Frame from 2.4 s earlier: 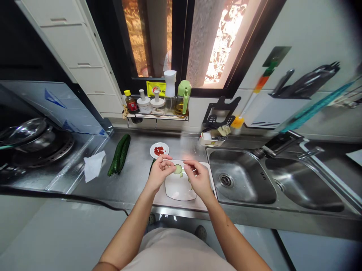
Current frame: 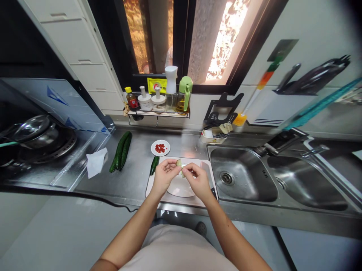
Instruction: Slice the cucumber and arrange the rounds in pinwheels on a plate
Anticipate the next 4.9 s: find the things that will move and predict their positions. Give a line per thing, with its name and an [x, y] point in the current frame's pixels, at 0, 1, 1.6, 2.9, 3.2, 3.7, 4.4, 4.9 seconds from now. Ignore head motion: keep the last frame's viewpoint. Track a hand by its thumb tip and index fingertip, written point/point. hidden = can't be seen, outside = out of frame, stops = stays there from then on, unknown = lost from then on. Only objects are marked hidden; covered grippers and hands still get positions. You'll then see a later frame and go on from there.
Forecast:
thin cucumber slice: [180, 165] [184, 170] [189, 176] [191, 178] stops
left hand: [182, 167]/[178, 163] [186, 174]/[181, 169] [188, 179]/[186, 176] [188, 181]/[189, 180] stops
right hand: [183, 168]/[183, 172] [186, 170]/[187, 171] [191, 174]/[192, 175] [194, 177]/[194, 177] [195, 176]/[196, 176] [197, 178]/[198, 178] [196, 180]/[197, 180] [195, 183]/[196, 182]

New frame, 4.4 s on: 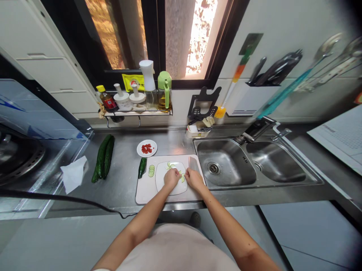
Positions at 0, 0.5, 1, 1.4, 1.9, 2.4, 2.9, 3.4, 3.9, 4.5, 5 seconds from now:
thin cucumber slice: hidden hidden hidden hidden hidden [151, 172] [151, 172] [152, 171] [156, 168] [166, 163] [167, 164]
left hand: [180, 175]/[178, 175] [179, 175]/[178, 175] [180, 175]/[179, 175] [179, 175]/[178, 175] [179, 178]/[178, 178] [159, 179]/[158, 180] [150, 174]/[147, 173] [150, 174]/[150, 173] [155, 167]/[152, 164] [166, 165]/[162, 157] [163, 161]/[163, 167]
right hand: [186, 175]/[186, 175] [185, 178]/[186, 177] [187, 174]/[188, 174] [184, 178]/[187, 177] [183, 178]/[185, 179] [172, 189]/[175, 191] [161, 193]/[163, 195] [163, 193]/[166, 195] [167, 181]/[169, 183] [169, 162]/[168, 161] [169, 161]/[170, 163]

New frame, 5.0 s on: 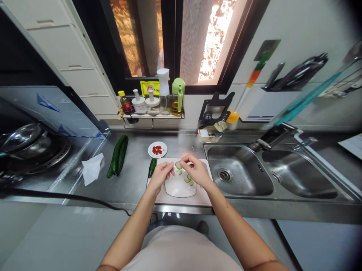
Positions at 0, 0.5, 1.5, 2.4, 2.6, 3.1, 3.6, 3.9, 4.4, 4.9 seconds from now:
thin cucumber slice: [178, 165] [178, 166] [178, 162] [180, 163] [180, 166] [179, 180] [178, 186] [178, 187] stops
left hand: [175, 162]/[174, 168] [177, 164]/[177, 168] [181, 166]/[176, 162] [181, 166]/[177, 160] [180, 169]/[177, 161] [178, 181]/[179, 173] [176, 188]/[179, 180] [176, 188]/[180, 183] stops
right hand: [180, 162]/[181, 164] [181, 165]/[180, 168] [181, 166]/[182, 169] [182, 168]/[183, 170] [181, 171]/[182, 173] [181, 183]/[181, 184] [181, 189]/[182, 191] [182, 189]/[182, 191] [181, 192]/[180, 191] [181, 193]/[180, 190]

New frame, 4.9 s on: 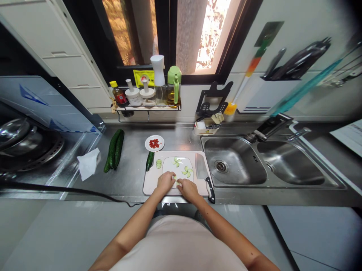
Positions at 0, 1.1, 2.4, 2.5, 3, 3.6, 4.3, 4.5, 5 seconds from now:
left hand: [174, 179]/[175, 176] [174, 179]/[175, 176] [174, 175]/[177, 174] [177, 175]/[181, 173] [182, 175]/[186, 174] [183, 176]/[185, 173] [159, 166]/[156, 163] stops
right hand: [179, 185]/[178, 182] [178, 183]/[177, 181] [188, 175]/[187, 172] [188, 175]/[187, 172] [188, 174]/[187, 173] [187, 171]/[187, 171] [186, 171]/[185, 172] [186, 172]/[185, 173] [186, 175]/[184, 176]

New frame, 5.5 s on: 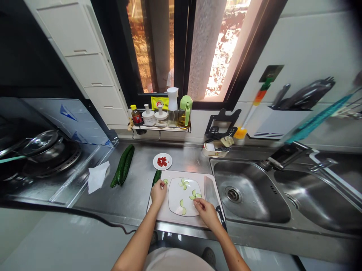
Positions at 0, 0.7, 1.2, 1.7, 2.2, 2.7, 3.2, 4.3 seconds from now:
thin cucumber slice: [165, 183] [180, 175] [186, 178] [186, 179] [185, 176] [185, 179] [184, 180] [182, 200]
left hand: [164, 185]/[164, 185] [180, 173]/[176, 172] [186, 177]/[181, 172] [181, 173]/[187, 185] [188, 179]/[184, 176] [187, 179]/[183, 175] [186, 181]/[183, 171] [179, 201]/[180, 198]
right hand: [195, 202]/[193, 202] [193, 185]/[191, 182] [189, 176]/[186, 178] [191, 177]/[188, 178] [191, 181]/[188, 183] [189, 180]/[189, 185] [187, 180]/[187, 184] [185, 196]/[184, 196]

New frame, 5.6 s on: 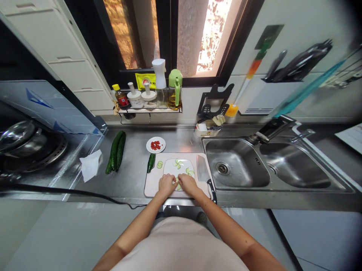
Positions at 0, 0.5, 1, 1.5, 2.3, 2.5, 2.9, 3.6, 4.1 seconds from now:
left hand: [177, 181]/[175, 182] [177, 181]/[174, 181] [177, 181]/[175, 181] [177, 181]/[174, 181] [160, 169]/[159, 169] [157, 168]/[156, 167] [159, 166]/[157, 165] [159, 166]/[158, 164] [165, 162]/[163, 161]

